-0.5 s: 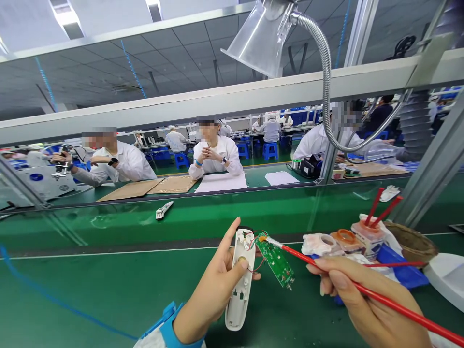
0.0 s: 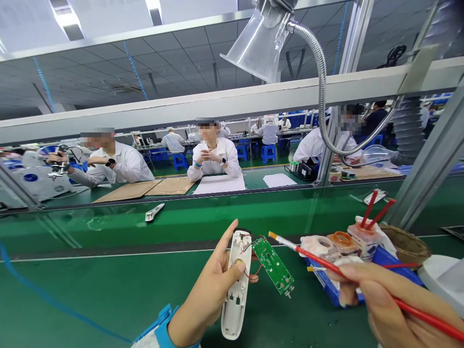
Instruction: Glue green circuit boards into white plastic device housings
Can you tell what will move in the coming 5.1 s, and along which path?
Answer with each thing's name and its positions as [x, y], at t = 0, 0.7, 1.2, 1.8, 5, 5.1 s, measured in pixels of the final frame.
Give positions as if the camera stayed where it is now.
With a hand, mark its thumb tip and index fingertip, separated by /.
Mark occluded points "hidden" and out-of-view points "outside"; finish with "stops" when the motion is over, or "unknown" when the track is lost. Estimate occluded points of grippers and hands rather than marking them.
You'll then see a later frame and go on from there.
white plastic housing with wired green circuit board: [236, 284] [219, 244] [230, 214] [222, 214] [242, 282] [242, 302]
red-handled glue brush: [366, 289] [335, 280] [329, 285] [323, 292] [388, 259] [388, 253]
left hand: [245, 259]/[234, 222] [225, 231]/[213, 217] [229, 203]/[226, 202] [246, 226]/[250, 228] [254, 259]/[256, 252] [258, 274]/[259, 264]
right hand: [355, 285]/[334, 274] [332, 278]/[319, 272] unknown

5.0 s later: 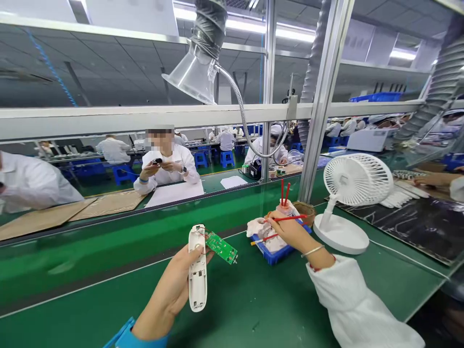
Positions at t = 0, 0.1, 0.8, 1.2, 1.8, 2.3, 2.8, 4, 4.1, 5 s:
white plastic housing with wired green circuit board: [197, 268] [196, 280] [200, 298] [201, 293] [195, 288] [207, 292] [211, 280] [223, 280] [224, 280] [225, 292]
red-handled glue brush: [284, 218] [283, 214] [303, 258] [300, 267] [301, 236] [290, 241] stops
left hand: [205, 245]/[207, 240] [206, 252]/[208, 246] [210, 266]/[218, 258] [211, 266]/[218, 265] [202, 259]/[207, 254] [215, 268]/[221, 277] [201, 281]/[228, 253] [227, 274]/[235, 264] [226, 273]/[236, 264] [222, 266]/[214, 238]
right hand: [269, 217]/[271, 223] [264, 216]/[270, 219] [268, 255]/[259, 264] [278, 263]/[272, 271] [283, 231]/[285, 240] [243, 258]/[234, 273] [230, 307]/[219, 282] [225, 278]/[227, 268] [224, 277]/[227, 269] [225, 275]/[234, 248]

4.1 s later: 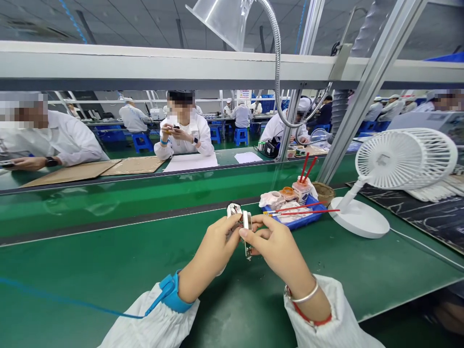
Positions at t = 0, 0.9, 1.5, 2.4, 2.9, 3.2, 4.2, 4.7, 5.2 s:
white plastic housing with wired green circuit board: [239, 232] [240, 242] [243, 239] [238, 244] [237, 248] [238, 251] [235, 242] [237, 238] [237, 239]
left hand: [242, 227]/[251, 222] [239, 220]/[230, 198] [242, 223]/[241, 200] [250, 230]/[246, 215] [239, 222]/[239, 222] [242, 223]/[238, 226] [240, 219]/[235, 213] [239, 217]/[235, 213] [242, 222]/[237, 206]
right hand: [241, 229]/[243, 224] [241, 229]/[249, 209] [240, 226]/[250, 206] [242, 237]/[240, 217] [236, 243]/[239, 227] [235, 243]/[232, 239] [233, 237]/[229, 232] [234, 235]/[231, 241] [236, 239]/[231, 248]

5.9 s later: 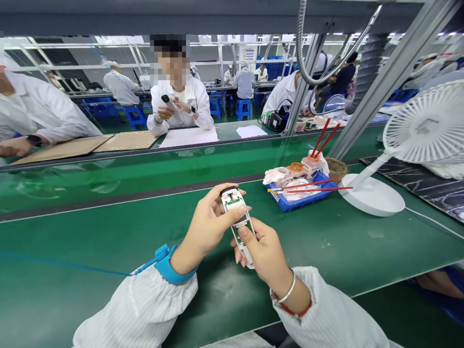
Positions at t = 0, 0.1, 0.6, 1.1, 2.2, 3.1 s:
left hand: [247, 206]/[240, 188] [248, 206]/[241, 189] [244, 200]/[240, 187] [244, 199]/[238, 185] [247, 209]/[240, 193] [243, 196]/[245, 190]
right hand: [238, 223]/[236, 238] [238, 224]/[234, 239] [236, 215]/[235, 229] [232, 216]/[230, 220] [234, 222]/[235, 237] [237, 214]/[234, 223]

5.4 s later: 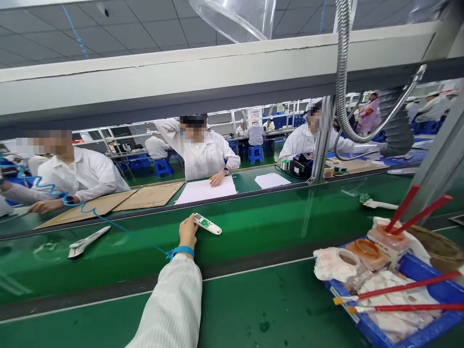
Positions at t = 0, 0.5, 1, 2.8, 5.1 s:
white plastic housing with wired green circuit board: [207, 224] [198, 229] [191, 230] hidden hidden
white plastic housing with wired green circuit board: [378, 204] [378, 204] [378, 204] [325, 216] hidden
left hand: [192, 212]/[192, 213] [187, 216]/[183, 216] [186, 222]/[188, 226] [311, 209]/[306, 209] unknown

